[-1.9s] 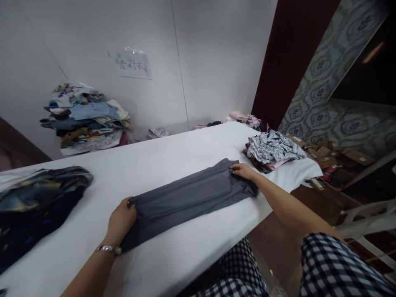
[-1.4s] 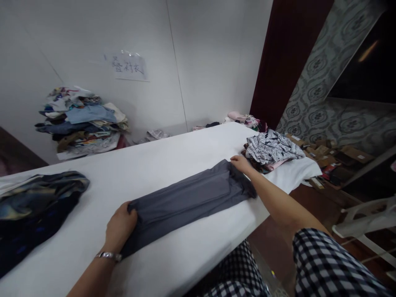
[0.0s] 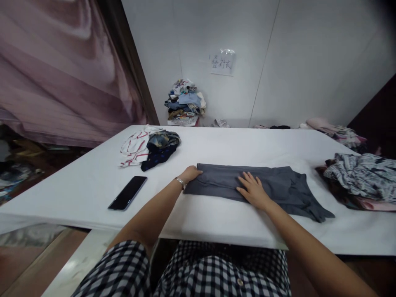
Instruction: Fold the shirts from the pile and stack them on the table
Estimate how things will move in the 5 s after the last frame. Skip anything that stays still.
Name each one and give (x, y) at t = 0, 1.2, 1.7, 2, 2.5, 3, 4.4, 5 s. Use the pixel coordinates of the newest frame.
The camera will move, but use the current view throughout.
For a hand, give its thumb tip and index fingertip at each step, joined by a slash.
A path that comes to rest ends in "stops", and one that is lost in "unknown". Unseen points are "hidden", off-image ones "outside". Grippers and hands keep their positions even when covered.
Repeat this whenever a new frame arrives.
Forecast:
gray shirt: (255, 186) (239, 184) (238, 184) (241, 184) (245, 181) (261, 183) (238, 181) (251, 183)
left hand: (202, 172)/(200, 174) (203, 164)/(203, 165) (203, 160)/(202, 163) (201, 160)/(196, 165) (202, 170)/(198, 173) (221, 160)/(218, 160) (205, 171)/(202, 169) (246, 164)/(243, 160)
right hand: (237, 188)/(236, 178) (262, 168)/(260, 170) (260, 161)/(261, 164) (250, 170)/(249, 161) (233, 185)/(233, 176) (246, 175)/(243, 167) (222, 185)/(226, 172) (271, 182)/(271, 177)

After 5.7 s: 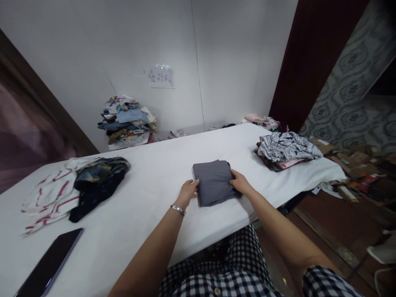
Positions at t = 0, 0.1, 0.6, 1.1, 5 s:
gray shirt: (215, 182) (215, 182) (218, 181) (207, 186) hidden
left hand: (200, 179)/(196, 180) (202, 179)/(198, 181) (209, 180)/(203, 176) (196, 183)/(194, 178) (190, 195)/(191, 193)
right hand: (232, 181)/(228, 168) (233, 180)/(230, 168) (227, 175)/(234, 167) (218, 171)/(216, 178) (197, 192)/(195, 187)

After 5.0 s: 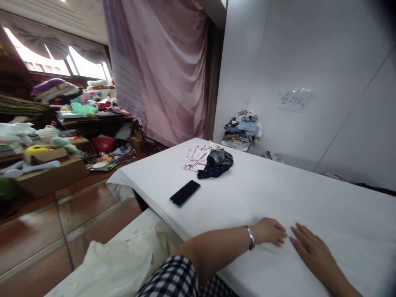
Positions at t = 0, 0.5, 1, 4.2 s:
white shirt with red stripes: (196, 157) (196, 157) (200, 155) (282, 206)
left hand: (288, 237)/(288, 234) (212, 160)/(208, 158) (201, 147)/(202, 147) (271, 178)/(270, 170)
right hand: (293, 240)/(288, 230) (294, 244)/(289, 229) (294, 246)/(290, 229) outside/(388, 287)

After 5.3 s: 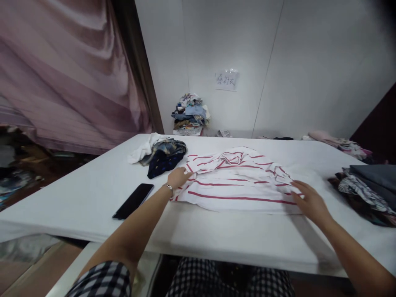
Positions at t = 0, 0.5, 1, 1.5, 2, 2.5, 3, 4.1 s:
white shirt with red stripes: (235, 181) (234, 182) (230, 178) (228, 179) (237, 183) (235, 176) (232, 178) (231, 174)
left hand: (193, 173)/(187, 174) (195, 157)/(194, 159) (207, 146)/(203, 141) (185, 180)/(180, 176) (181, 184)/(178, 186) (191, 199)/(192, 195) (187, 203)/(187, 203) unknown
right hand: (293, 193)/(289, 185) (254, 201)/(252, 190) (253, 201)/(251, 189) (288, 172)/(292, 176) (302, 181)/(305, 184) (285, 216)/(278, 203) (291, 223)/(282, 204) (286, 202)/(281, 191)

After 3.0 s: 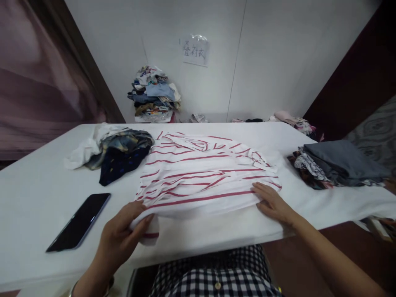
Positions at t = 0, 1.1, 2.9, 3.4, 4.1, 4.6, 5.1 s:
white shirt with red stripes: (204, 173) (204, 167) (205, 187) (208, 170) (200, 171) (200, 168) (201, 174)
right hand: (258, 204)/(251, 189) (255, 187)/(251, 176) unknown

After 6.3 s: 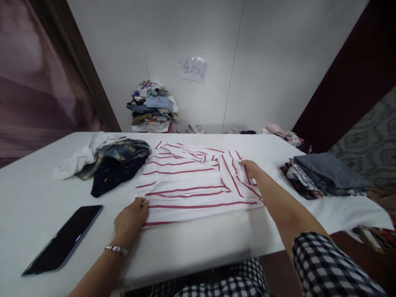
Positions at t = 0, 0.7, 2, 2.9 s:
white shirt with red stripes: (195, 183) (196, 182) (200, 182) (203, 184)
left hand: (147, 202)/(144, 203) (213, 201)/(211, 191) (155, 197)/(156, 198) (161, 200)/(159, 193)

